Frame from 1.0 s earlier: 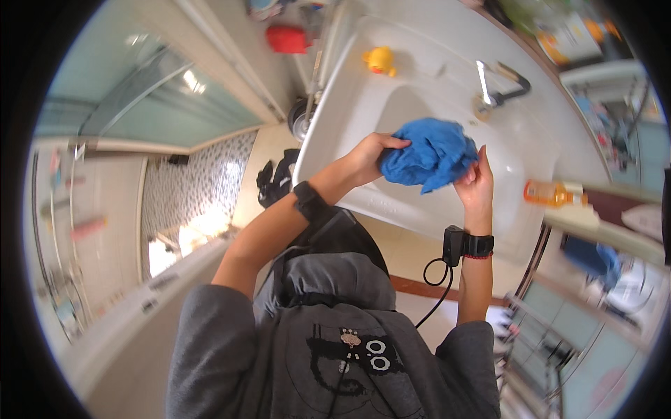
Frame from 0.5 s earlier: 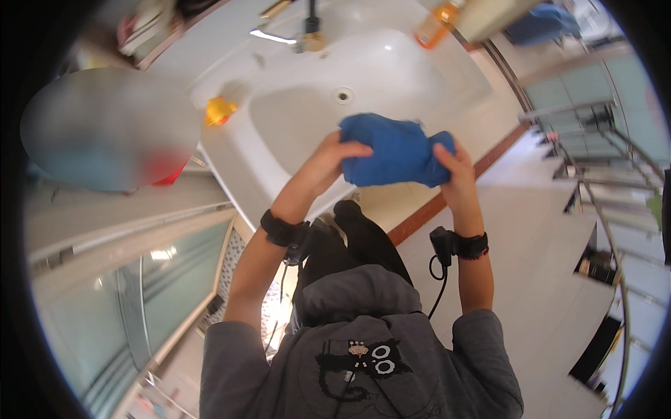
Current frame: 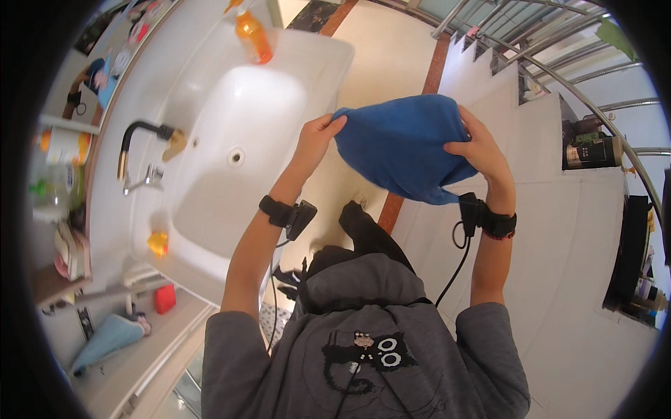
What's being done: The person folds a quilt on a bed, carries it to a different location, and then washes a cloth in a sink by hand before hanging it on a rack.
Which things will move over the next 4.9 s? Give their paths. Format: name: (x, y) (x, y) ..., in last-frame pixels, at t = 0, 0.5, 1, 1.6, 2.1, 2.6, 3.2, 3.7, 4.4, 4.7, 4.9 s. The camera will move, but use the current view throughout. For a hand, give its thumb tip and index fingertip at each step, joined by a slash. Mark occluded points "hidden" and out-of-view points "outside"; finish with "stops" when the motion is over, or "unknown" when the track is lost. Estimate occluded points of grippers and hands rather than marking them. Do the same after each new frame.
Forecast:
blue cloth: (404, 146) (463, 100) (462, 45) (476, 17) outside outside outside outside outside outside outside
left hand: (344, 117)/(348, 125) (431, 75)/(420, 72) (439, 12)/(436, 12) outside outside outside outside outside outside outside outside
right hand: (447, 143)/(445, 114) (490, 125)/(492, 130) (501, 73)/(495, 70) (504, 31)/(503, 36) outside outside outside outside outside outside outside

